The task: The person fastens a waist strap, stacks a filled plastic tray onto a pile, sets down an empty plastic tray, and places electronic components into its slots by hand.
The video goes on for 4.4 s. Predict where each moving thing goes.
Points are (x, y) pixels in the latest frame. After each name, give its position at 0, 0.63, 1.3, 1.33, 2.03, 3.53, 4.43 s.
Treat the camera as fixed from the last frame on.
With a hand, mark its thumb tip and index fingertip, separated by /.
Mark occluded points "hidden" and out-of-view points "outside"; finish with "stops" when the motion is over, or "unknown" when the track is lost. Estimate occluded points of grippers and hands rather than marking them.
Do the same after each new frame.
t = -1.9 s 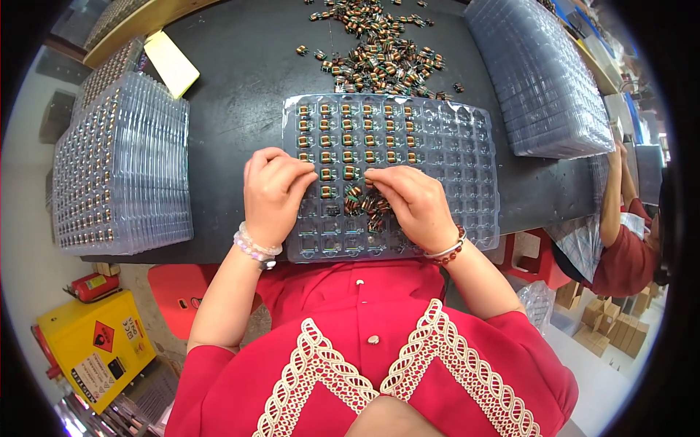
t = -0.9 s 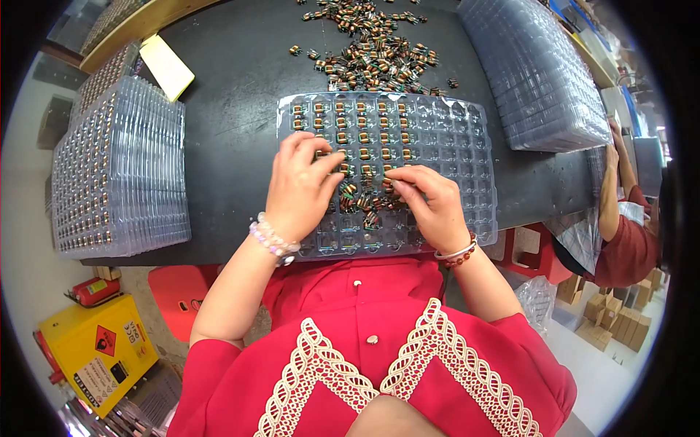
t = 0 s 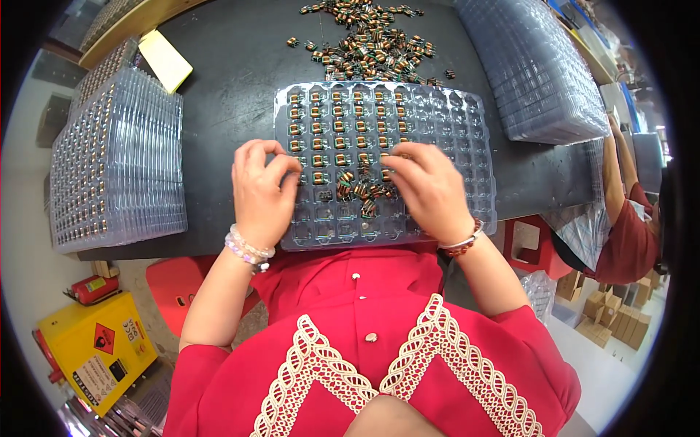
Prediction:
left hand: (296, 177)/(294, 167) (297, 205)/(301, 196) (342, 188)/(346, 171) (340, 187)/(344, 171) (315, 218)/(322, 208) (319, 197)/(323, 192) (339, 178)/(341, 164)
right hand: (399, 173)/(395, 160) (386, 174)/(375, 163) (409, 190)/(403, 179) (411, 192)/(405, 181) (419, 209)/(412, 194) (404, 189)/(399, 176) (389, 180)/(386, 170)

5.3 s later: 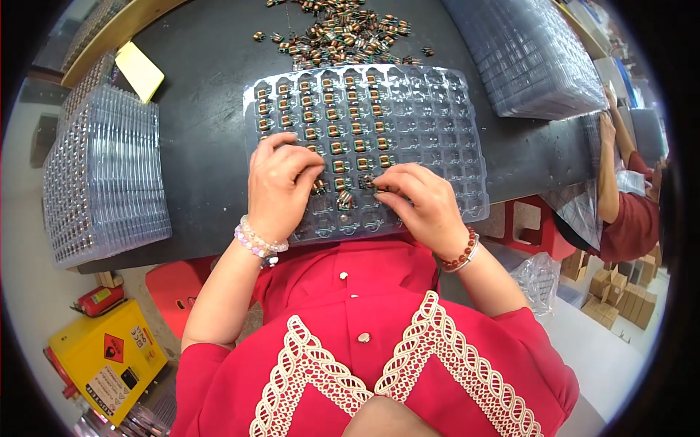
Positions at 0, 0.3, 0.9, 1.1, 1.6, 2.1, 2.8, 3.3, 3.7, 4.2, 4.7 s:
left hand: (317, 171)/(316, 166) (311, 178)/(312, 169) (316, 192)/(315, 187) (328, 194)/(329, 183) (319, 213)/(329, 193) (310, 202)/(312, 192) (318, 210)/(316, 204) (345, 208)/(350, 198) (342, 205)/(353, 188) (339, 202)/(336, 196) (260, 158)/(245, 129)
right hand: (384, 195)/(383, 182) (380, 201)/(378, 188) (377, 198)/(374, 188) (377, 186)/(372, 173) (378, 184)/(377, 177) (391, 183)/(384, 172) (381, 192)/(375, 174) (388, 192)/(371, 180) (405, 188)/(396, 176) (436, 189)/(429, 175) (461, 151)/(467, 124)

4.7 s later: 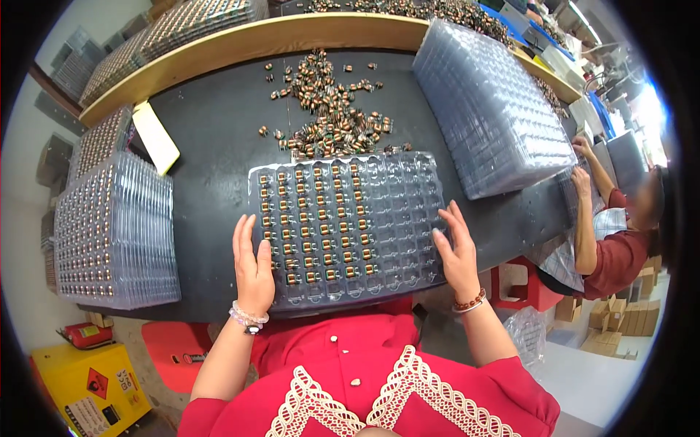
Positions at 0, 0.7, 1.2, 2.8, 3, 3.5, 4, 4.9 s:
handful of copper coil components: (331, 107) (328, 105) (333, 129) (332, 221) stops
left hand: (264, 244)/(252, 217) (332, 112)/(320, 93) (327, 119)/(322, 113) (327, 254)/(326, 243) (324, 237)/(326, 228) (320, 252)/(316, 247) (312, 248)/(309, 237) (292, 274)/(290, 267)
right hand: (435, 235)/(441, 211) (330, 121)/(335, 96) (350, 147)/(349, 141) (387, 281)/(381, 269) (379, 285)/(374, 275) (376, 249)/(368, 238) (377, 265)/(369, 256) (372, 291)/(358, 279)

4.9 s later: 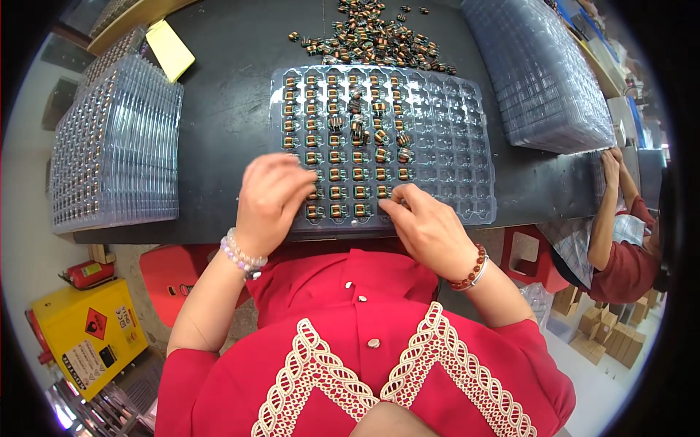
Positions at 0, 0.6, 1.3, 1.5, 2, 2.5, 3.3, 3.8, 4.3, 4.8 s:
clear plastic slotted tray: (382, 146) (382, 146) (382, 146) (382, 146) (382, 146) (382, 146) (382, 146) (382, 146) (353, 153) (346, 158)
left hand: (309, 190)/(308, 181) (311, 184)/(315, 172) (309, 183)/(315, 167) (308, 181)/(312, 168) (310, 177)/(313, 177) (324, 122)/(331, 109) (277, 181)/(278, 176) (271, 149)/(271, 134) (249, 124)/(254, 92) (302, 128)/(310, 113)
right hand: (398, 221)/(385, 205) (390, 210)/(398, 207) (393, 197)/(397, 185) (379, 154)/(375, 134) (370, 148)/(364, 133) (377, 134)/(373, 126) (303, 209)/(306, 203) (304, 203)/(313, 200) (444, 164)/(451, 134) (341, 137)/(331, 120)

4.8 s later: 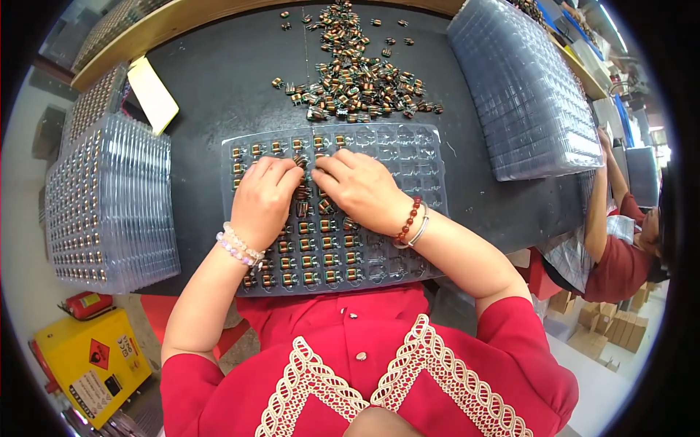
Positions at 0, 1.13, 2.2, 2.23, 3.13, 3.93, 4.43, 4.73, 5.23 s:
copper coil component: (314, 170) (421, 138) stops
copper coil component: (301, 165) (365, 139) hidden hidden (367, 140) stops
left hand: (292, 184)/(298, 168) (358, 139)/(351, 133) (374, 138)/(374, 130) (376, 137)/(375, 131) (309, 188)/(309, 175) (352, 150)/(354, 147) (302, 216)/(306, 201) (296, 205)/(300, 197) (359, 148)/(364, 132)
right hand: (331, 190)/(319, 173) (427, 142)/(425, 134) (363, 221)/(350, 204) (363, 221)/(350, 205) (405, 183)/(402, 171) (403, 160)/(402, 154) (407, 137)/(414, 135) (354, 215)/(355, 201) (354, 231)/(348, 219)

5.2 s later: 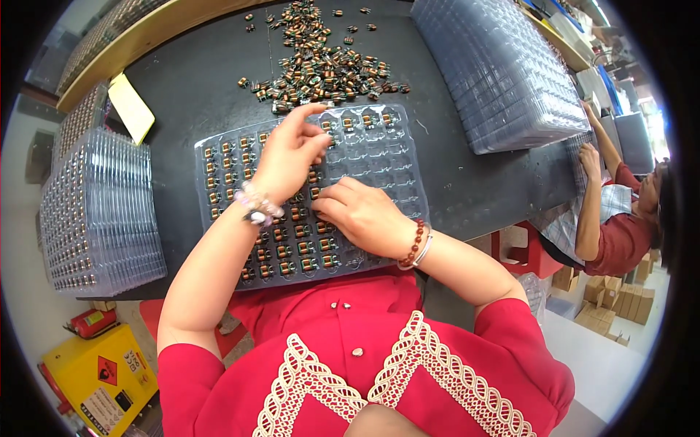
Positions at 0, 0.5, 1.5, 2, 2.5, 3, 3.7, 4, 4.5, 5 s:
handful of copper coil components: hidden hidden (319, 79) (319, 79) (328, 84) (336, 107) (346, 123) stops
copper coil component: hidden hidden hidden hidden hidden hidden (327, 146) (313, 157) (330, 151) hidden
left hand: (324, 136)/(328, 119) (307, 141)/(307, 131) (340, 152)/(340, 141) (389, 151)/(389, 145) (322, 113)/(312, 70) (320, 111)/(329, 104) (314, 159)/(320, 136) (313, 165)/(315, 150) (324, 157)/(324, 151) (329, 149)/(331, 140)
right hand: (328, 218)/(319, 207) (373, 134)/(379, 128) (398, 139)/(398, 131) (411, 123)/(406, 114) (340, 105)/(333, 61) (353, 119)/(346, 98) (381, 150)/(374, 134) (378, 152)/(379, 146) (355, 156)/(342, 140) (382, 164)/(380, 151)

